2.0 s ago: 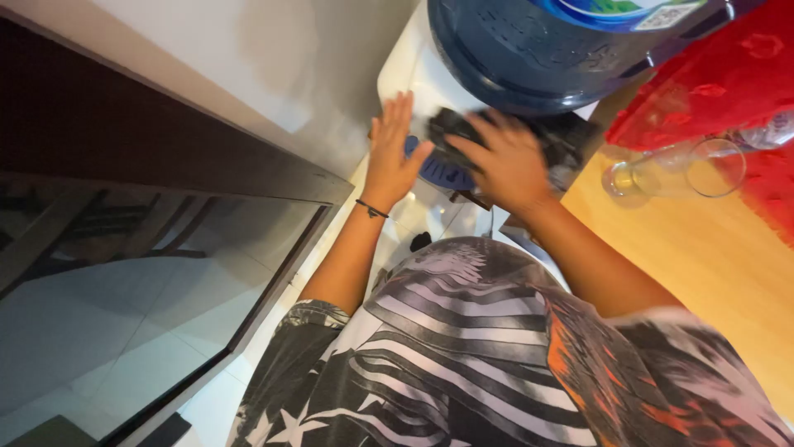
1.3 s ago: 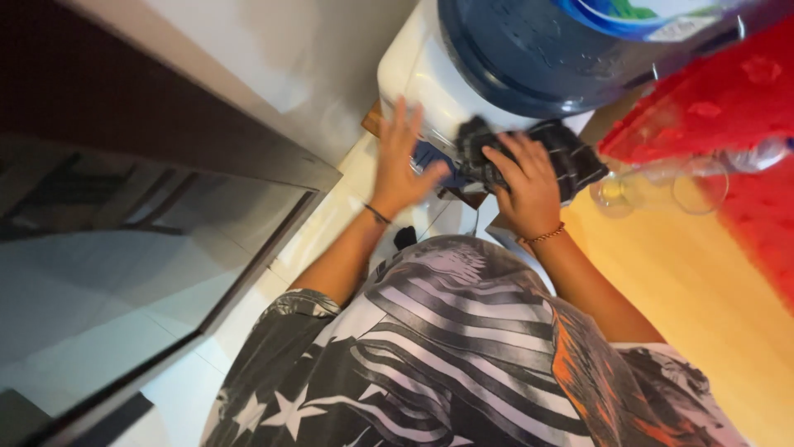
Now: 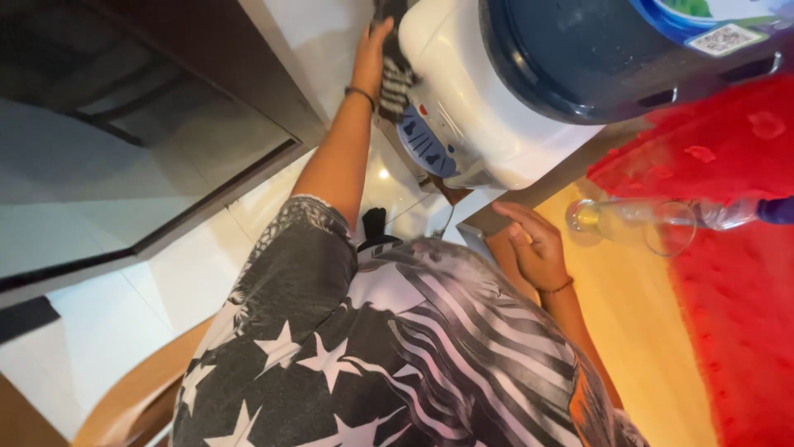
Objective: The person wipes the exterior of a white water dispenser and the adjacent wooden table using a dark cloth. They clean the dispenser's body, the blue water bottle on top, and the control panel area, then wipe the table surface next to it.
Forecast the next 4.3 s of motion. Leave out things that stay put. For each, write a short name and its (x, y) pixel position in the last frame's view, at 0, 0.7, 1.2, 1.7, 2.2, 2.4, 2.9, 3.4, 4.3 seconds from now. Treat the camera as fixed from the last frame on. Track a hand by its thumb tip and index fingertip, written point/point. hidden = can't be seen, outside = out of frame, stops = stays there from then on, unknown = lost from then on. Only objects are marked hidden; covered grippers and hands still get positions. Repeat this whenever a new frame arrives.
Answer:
dark striped cloth: (392, 68) (478, 110) (509, 136) (556, 102) (551, 112) (501, 168) (531, 132) (723, 189) outside
left hand: (390, 19)/(394, 14) (486, 138)/(481, 104) (480, 162)/(472, 130) (471, 165)/(481, 110) (462, 174)/(479, 117) (456, 164)/(481, 118) (461, 178)/(480, 135) (476, 114)/(479, 60) (563, 86)/outside
right hand: (509, 225)/(500, 208) (500, 232)/(492, 219) (484, 181)/(510, 138) (524, 105)/(560, 78) (535, 105)/(578, 91) (523, 149)/(526, 147) (498, 156)/(517, 119) (684, 220)/(754, 206) outside

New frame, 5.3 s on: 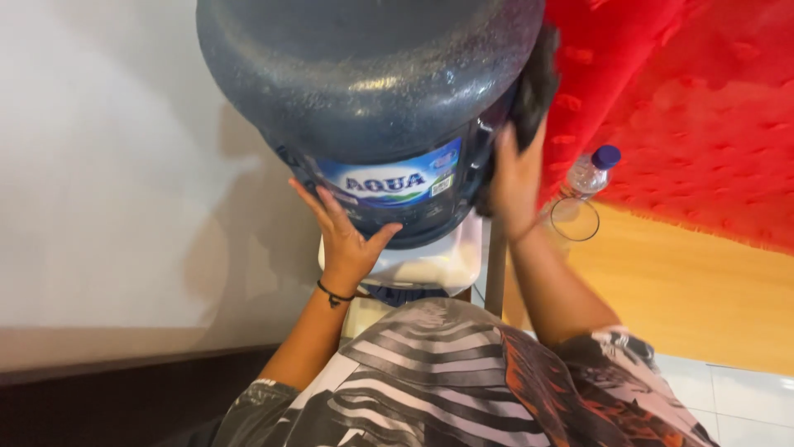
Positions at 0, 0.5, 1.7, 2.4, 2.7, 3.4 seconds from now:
dark striped cloth: (531, 99) (535, 102) (336, 146) (317, 137) (312, 168) (336, 188)
left hand: (402, 226)/(315, 185) (397, 230)/(318, 188) (325, 105)/(326, 102) (300, 114)/(314, 99) (326, 187)/(321, 170) (349, 204)/(337, 188)
right hand: (501, 135)/(525, 99) (494, 150)/(536, 115) (482, 221)/(522, 156) (481, 219)/(525, 159) (475, 215)/(521, 159) (474, 214)/(514, 157)

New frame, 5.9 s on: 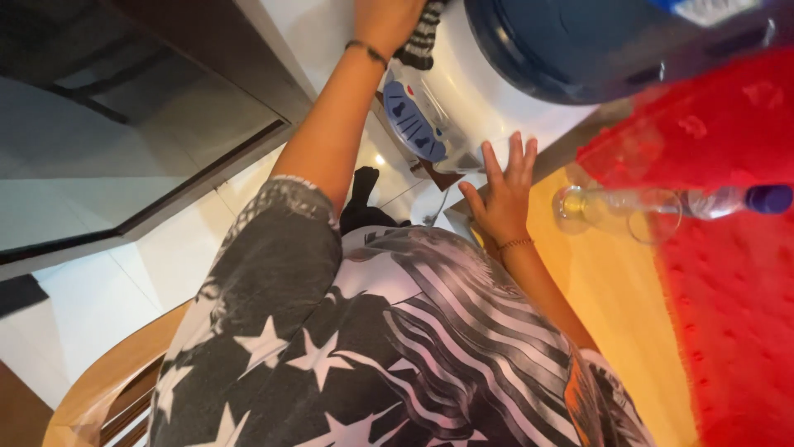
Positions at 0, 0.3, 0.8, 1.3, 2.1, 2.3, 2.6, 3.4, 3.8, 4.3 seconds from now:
dark striped cloth: (419, 31) (410, 45) (493, 110) (537, 107) (477, 119) (432, 75) (409, 46) (469, 136) (480, 210) (470, 206)
left hand: outside (408, 55)/(401, 21) (486, 154)/(503, 119) (528, 148)/(554, 117) (458, 157)/(480, 132) (418, 111)/(425, 78) (401, 22)/(393, 2) (451, 172)/(462, 147) (402, 195)/(414, 183) (304, 253)/(302, 232)
right hand: (463, 185)/(485, 146) (456, 185)/(488, 142) (485, 187)/(516, 156) (488, 191)/(518, 154) (455, 216)/(474, 175) (454, 221)/(469, 178) (455, 225)/(471, 183) (460, 229)/(482, 190) (468, 227)/(489, 184) (459, 224)/(466, 197)

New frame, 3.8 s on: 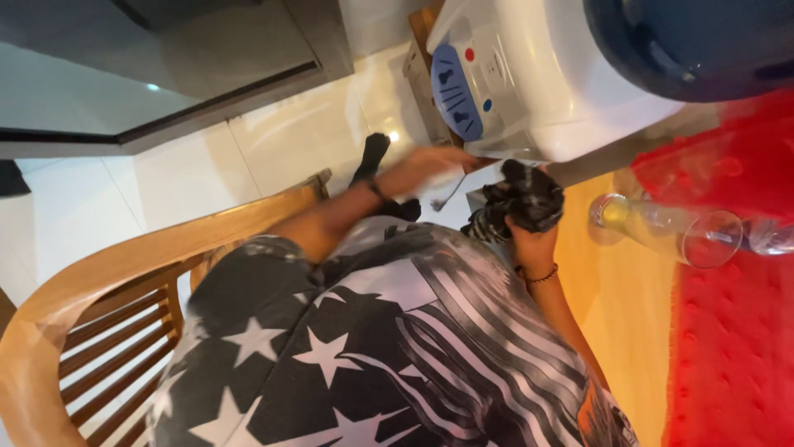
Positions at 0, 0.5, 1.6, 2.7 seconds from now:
dark striped cloth: (521, 201) (509, 193) (491, 177) (697, 87)
left hand: (440, 167)/(455, 157) (325, 205)/(326, 182) (339, 146)/(332, 153) (341, 108)/(324, 105)
right hand: (504, 216)/(538, 175) (494, 209)/(508, 183) (486, 192)/(524, 152) (676, 122)/(743, 90)

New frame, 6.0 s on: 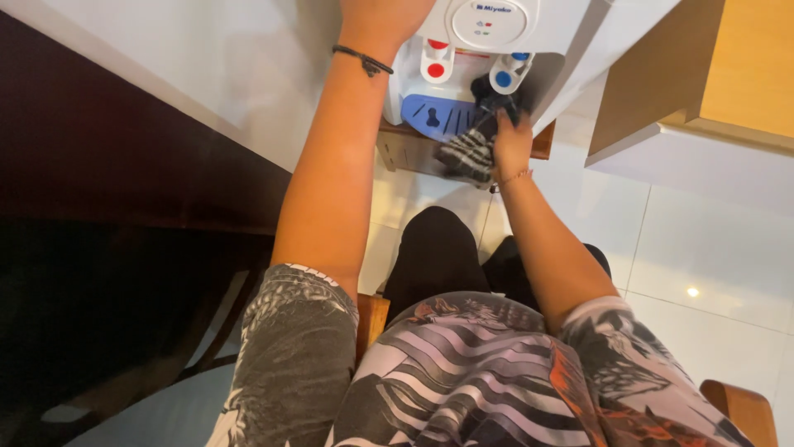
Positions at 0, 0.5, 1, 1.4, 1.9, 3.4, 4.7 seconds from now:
dark striped cloth: (479, 134) (416, 109) (540, 123) outside outside outside outside
right hand: (499, 110)/(502, 103) (424, 84)/(435, 76) (563, 161)/(588, 123) (520, 14)/outside outside outside outside

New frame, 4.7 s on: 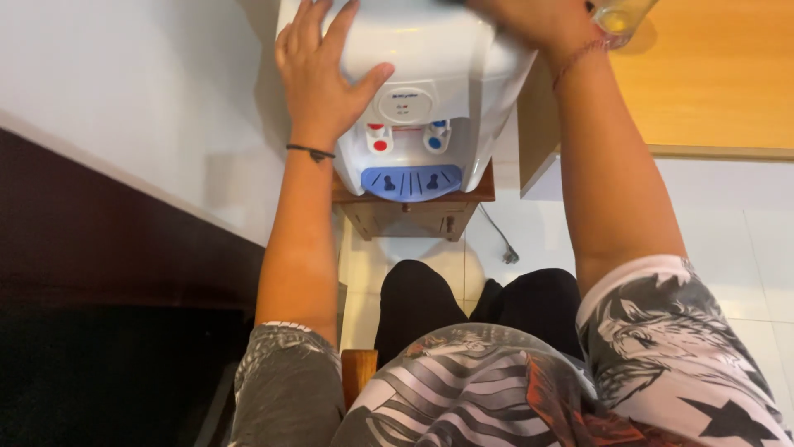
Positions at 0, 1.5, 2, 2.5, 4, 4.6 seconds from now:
dark striped cloth: (478, 6) hidden hidden (401, 43) (356, 24) outside

